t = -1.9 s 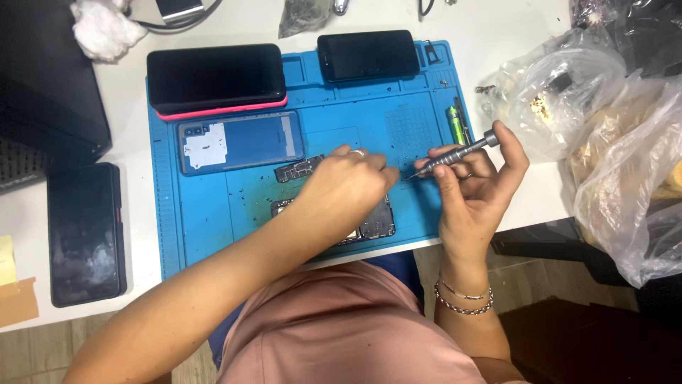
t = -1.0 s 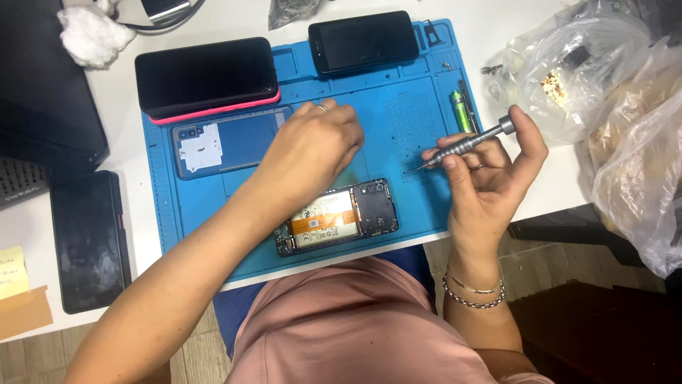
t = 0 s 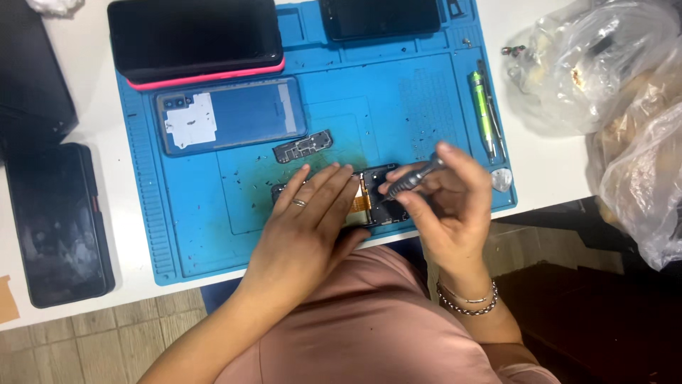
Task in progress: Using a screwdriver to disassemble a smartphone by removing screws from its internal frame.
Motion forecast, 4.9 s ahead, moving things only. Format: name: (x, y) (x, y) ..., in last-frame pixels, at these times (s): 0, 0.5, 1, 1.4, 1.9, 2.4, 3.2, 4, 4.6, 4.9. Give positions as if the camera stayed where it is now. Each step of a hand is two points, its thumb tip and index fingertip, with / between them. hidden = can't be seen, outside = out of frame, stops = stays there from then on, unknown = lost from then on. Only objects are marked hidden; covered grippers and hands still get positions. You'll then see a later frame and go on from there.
silver precision screwdriver: (413, 178) (412, 186) (400, 192) (398, 189) (405, 188) (407, 188) (408, 187) (451, 173) (485, 170) (483, 168)
left hand: (367, 228)/(356, 180) (365, 228)/(354, 179) (366, 229)/(354, 180) (365, 230)/(354, 181) (365, 230)/(354, 181) (364, 230)/(354, 182) (365, 230)/(354, 183) (380, 206)/(376, 209) (367, 181)/(375, 181) (357, 123)/(359, 127)
right hand: (403, 192)/(445, 146) (400, 199)/(438, 163) (404, 206)/(422, 169) (395, 206)/(422, 164) (404, 201)/(428, 161) (408, 197)/(428, 164) (410, 198)/(431, 164) (428, 182)/(495, 146) (473, 178)/(554, 146) (471, 178)/(551, 144)

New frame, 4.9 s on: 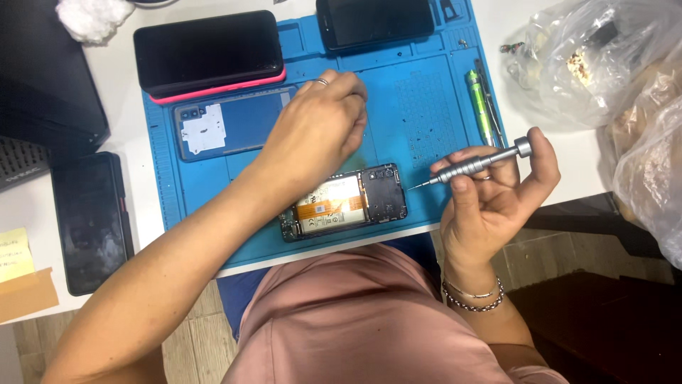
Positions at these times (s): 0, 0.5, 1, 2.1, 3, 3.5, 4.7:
silver precision screwdriver: (473, 164) (476, 165) (451, 175) (431, 190) stops
left hand: (352, 126)/(354, 129) (360, 124)/(355, 127) (379, 229)/(386, 203) (372, 234)/(393, 213) stops
right hand: (461, 174)/(541, 137) (459, 173)/(539, 138) (442, 183)/(485, 147) (427, 200)/(462, 168) (425, 204)/(446, 169) (431, 198)/(447, 173) (424, 203)/(459, 173)

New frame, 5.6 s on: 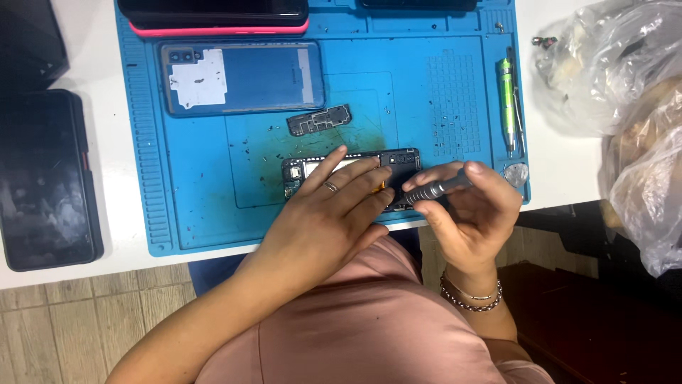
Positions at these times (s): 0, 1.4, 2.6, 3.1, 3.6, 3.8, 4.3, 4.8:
silver precision screwdriver: (437, 189) (430, 188) (441, 228) (433, 244) (427, 250) (428, 254) (426, 258) (424, 261)
right hand: (419, 206)/(474, 172) (423, 210)/(464, 167) (421, 228)/(486, 227) (415, 239)/(465, 260) (411, 242)/(457, 272) (411, 244)/(455, 279) (445, 275)/(430, 249) (452, 293)/(431, 258)

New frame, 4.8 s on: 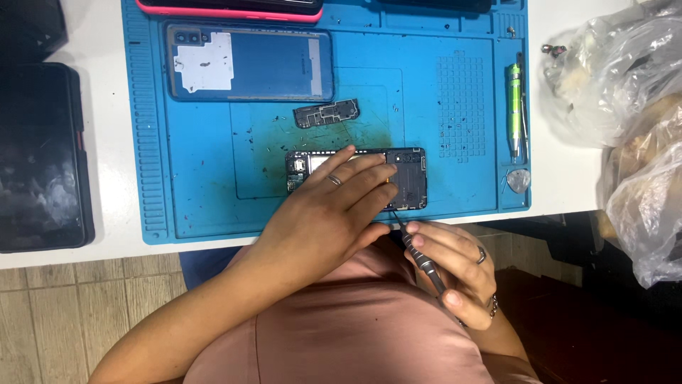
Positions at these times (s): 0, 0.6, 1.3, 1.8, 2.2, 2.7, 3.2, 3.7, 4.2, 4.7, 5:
silver precision screwdriver: (424, 262) (413, 262) (405, 250) (408, 252) (416, 254) (425, 267) (530, 225) (521, 148) (457, 145) (428, 136) (420, 136)
black plastic motherboard cover: (407, 178) (407, 178) (407, 178) (414, 180) (425, 179) (429, 184) (434, 191) (414, 97) (418, 77) stops
left hand: (389, 228)/(392, 192) (388, 228)/(391, 192) (391, 227)/(393, 193) (397, 223)/(402, 184) (396, 201)/(411, 179) (400, 211)/(413, 184) (405, 206)/(421, 189) (402, 96)/(398, 92) (403, 68)/(395, 81) (405, 66)/(391, 87) (403, 65)/(390, 86)
right hand: (451, 296)/(432, 260) (400, 262)/(429, 277) (401, 252)/(414, 267) (411, 254)/(418, 268) (406, 249)/(423, 268) (411, 266)/(433, 281) (511, 222)/(587, 235) (500, 149)/(588, 115) (438, 125)/(447, 109) (408, 119)/(413, 123) (414, 116)/(410, 122)

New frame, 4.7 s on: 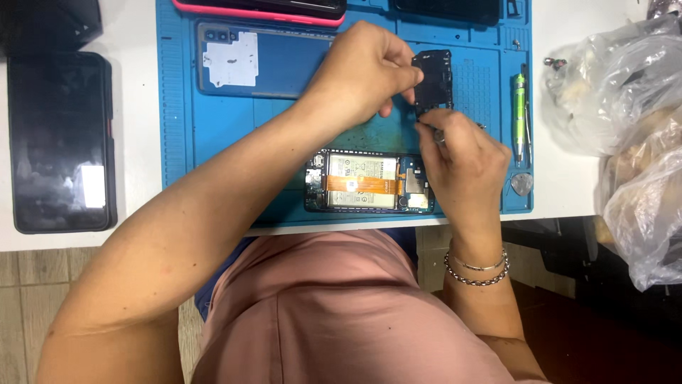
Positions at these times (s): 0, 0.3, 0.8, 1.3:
silver precision screwdriver: (441, 139) (433, 139) (482, 110) (489, 116)
black plastic motherboard cover: (433, 84) (432, 81) (430, 84) (436, 98)
left hand: (421, 73)/(408, 92) (419, 72)/(407, 91) (414, 72)/(415, 79) (417, 74)/(425, 75)
right hand: (422, 122)/(428, 126) (429, 120)/(425, 125) (456, 99)/(450, 99) (452, 108)/(459, 105)

